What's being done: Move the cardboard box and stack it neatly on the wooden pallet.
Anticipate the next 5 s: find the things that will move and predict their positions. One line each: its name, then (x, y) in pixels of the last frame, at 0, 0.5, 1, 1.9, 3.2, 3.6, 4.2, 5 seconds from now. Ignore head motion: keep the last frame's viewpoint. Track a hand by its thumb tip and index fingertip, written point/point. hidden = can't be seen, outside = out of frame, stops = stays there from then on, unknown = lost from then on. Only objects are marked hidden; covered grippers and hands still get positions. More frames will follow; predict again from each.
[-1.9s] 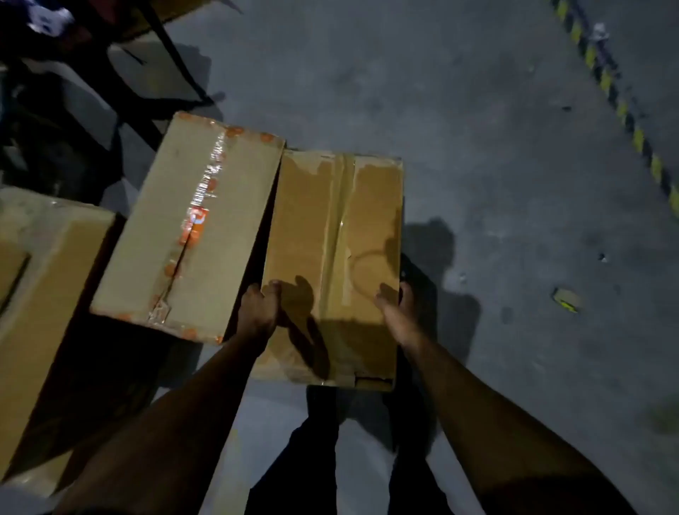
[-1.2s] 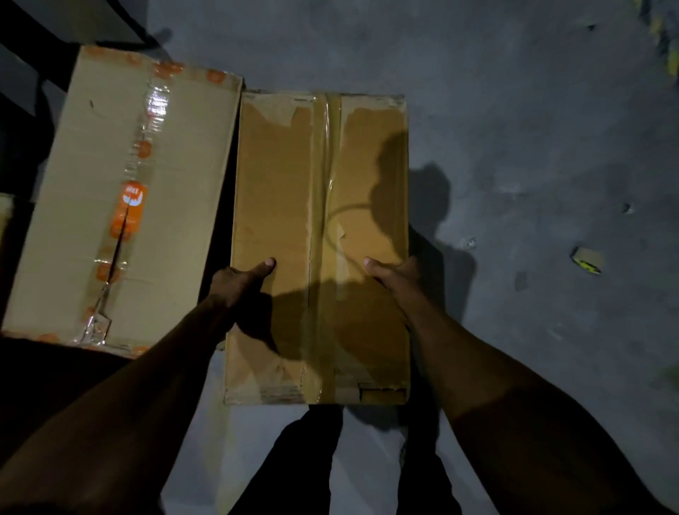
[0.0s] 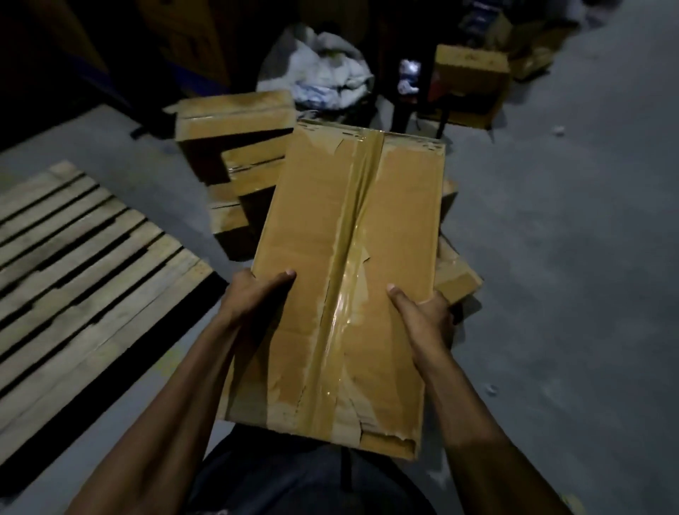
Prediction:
brown cardboard box with wide yellowish tape: (342, 281) (103, 389) outside outside outside outside outside outside
left hand: (299, 268)/(282, 277) (7, 409)/(24, 425) outside outside outside outside outside outside
right hand: (388, 285)/(411, 293) (137, 356)/(196, 345) outside outside outside outside outside outside

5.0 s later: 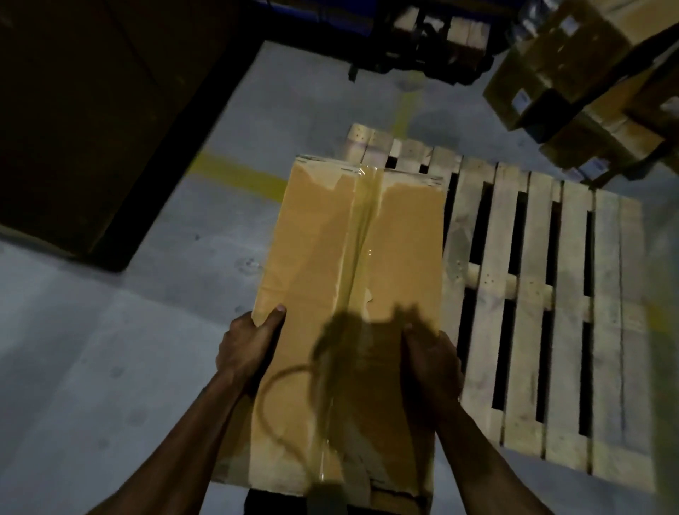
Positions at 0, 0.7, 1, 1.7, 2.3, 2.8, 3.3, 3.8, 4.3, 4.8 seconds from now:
brown cardboard box with wide yellowish tape: (348, 324) (340, 279) (341, 275) (339, 288) (334, 303) (333, 304) (339, 303) stops
left hand: (282, 302)/(275, 323) (301, 279)/(283, 267) (297, 288)/(285, 264) (277, 346)/(264, 319) (268, 364)/(255, 335) (268, 362)/(255, 337) (279, 368)/(264, 340) stops
right hand: (409, 322)/(425, 330) (375, 302)/(397, 287) (368, 313)/(395, 297) (358, 371)/(380, 346) (350, 392)/(371, 365) (349, 393)/(372, 365) (363, 391)/(384, 368) (363, 397)/(384, 372) stops

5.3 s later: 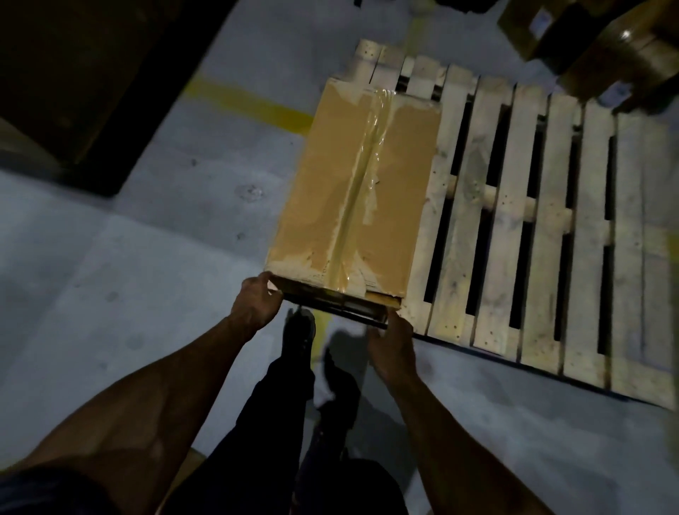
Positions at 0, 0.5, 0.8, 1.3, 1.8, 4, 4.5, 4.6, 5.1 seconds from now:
brown cardboard box with wide yellowish tape: (359, 193) (376, 169) stops
left hand: (278, 292)/(270, 279) (172, 388)/(165, 353) outside outside outside outside unknown
right hand: (365, 325)/(384, 307) (282, 395)/(323, 341) (88, 381)/(159, 303) outside outside outside unknown

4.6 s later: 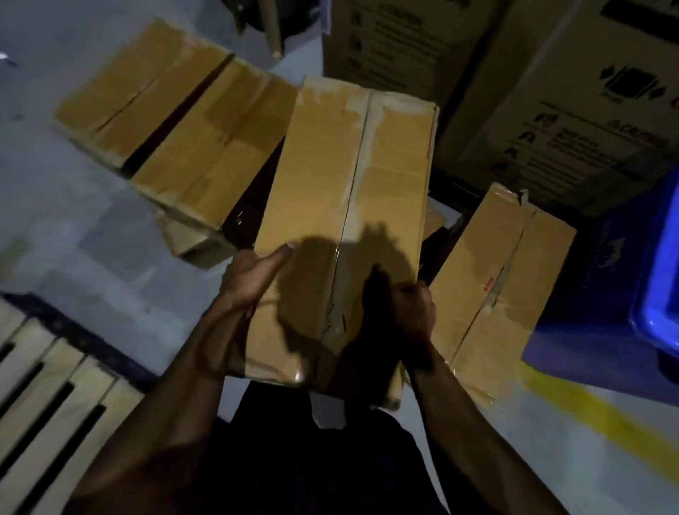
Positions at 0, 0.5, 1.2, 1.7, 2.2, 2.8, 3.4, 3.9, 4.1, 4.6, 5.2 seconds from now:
narrow brown cardboard box with clear tape: (342, 236) (142, 389) outside outside outside outside outside outside outside outside outside
left hand: (291, 244)/(280, 258) (102, 392)/(131, 383) outside outside outside outside outside outside outside outside (104, 457)/(109, 513)
right hand: (383, 265)/(398, 291) (260, 329)/(307, 316) outside outside outside outside outside outside/(1, 490) outside/(7, 488) (2, 494)/(3, 487) (31, 475)/outside

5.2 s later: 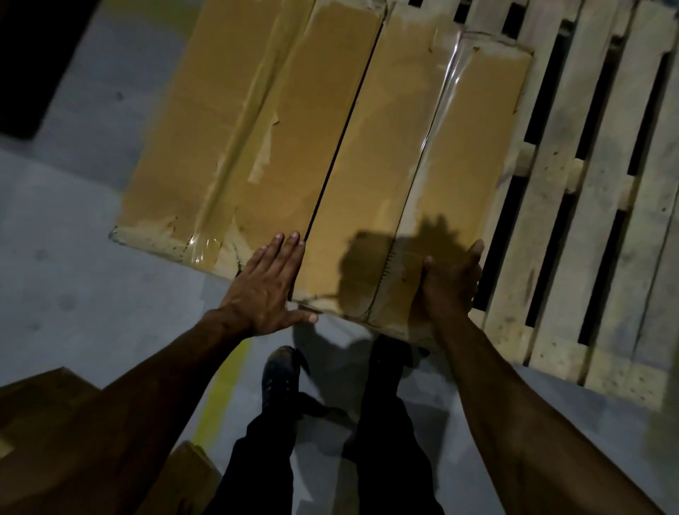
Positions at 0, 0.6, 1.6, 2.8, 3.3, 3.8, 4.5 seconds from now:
narrow brown cardboard box with clear tape: (414, 175) (416, 176) outside stops
left hand: (319, 312)/(296, 239) (296, 294)/(294, 239) (23, 449)/(69, 407) outside outside outside outside
right hand: (431, 255)/(483, 241) (431, 255)/(483, 243) (145, 478)/(231, 371) outside outside outside outside

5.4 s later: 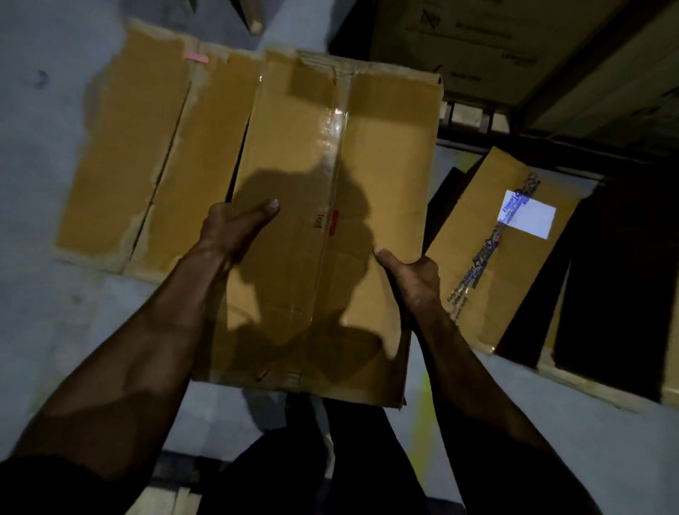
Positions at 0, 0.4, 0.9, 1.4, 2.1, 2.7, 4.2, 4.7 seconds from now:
brown cardboard box with small red sticker: (324, 228) (275, 301) outside outside outside outside outside outside
left hand: (280, 198)/(253, 229) (122, 322)/(109, 339) unknown
right hand: (375, 245)/(394, 252) (377, 341)/(402, 328) outside/(142, 425) outside outside outside outside outside

